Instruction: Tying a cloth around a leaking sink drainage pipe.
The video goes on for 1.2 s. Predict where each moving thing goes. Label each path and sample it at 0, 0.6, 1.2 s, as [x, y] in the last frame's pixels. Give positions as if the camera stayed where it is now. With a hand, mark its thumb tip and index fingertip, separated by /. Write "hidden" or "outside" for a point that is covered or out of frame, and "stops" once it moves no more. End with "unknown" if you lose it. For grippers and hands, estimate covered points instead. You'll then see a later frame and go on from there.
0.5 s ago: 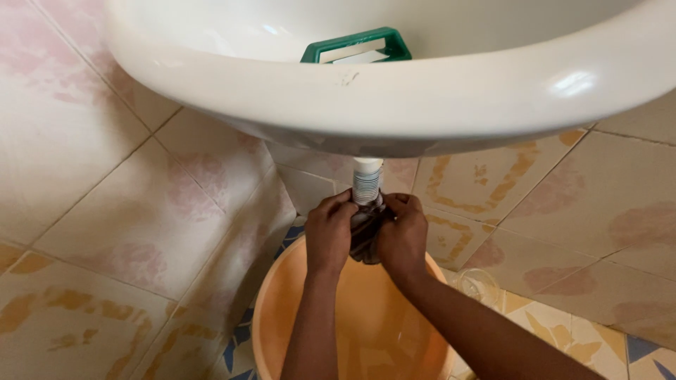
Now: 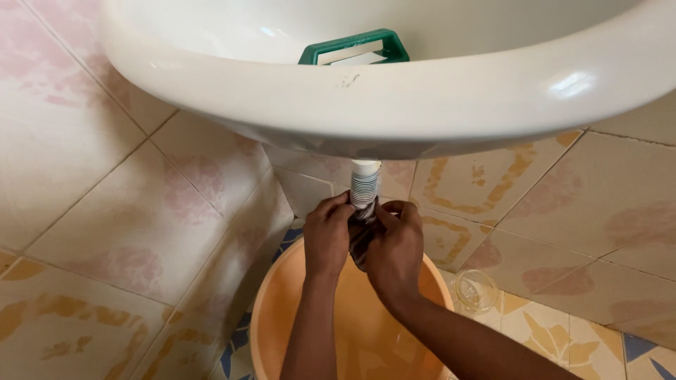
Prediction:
left hand: [348, 206]/[351, 192] [357, 205]/[349, 224] [345, 225]/[351, 225]
right hand: [385, 233]/[377, 206] [382, 218]/[386, 209] [367, 222]/[369, 211]

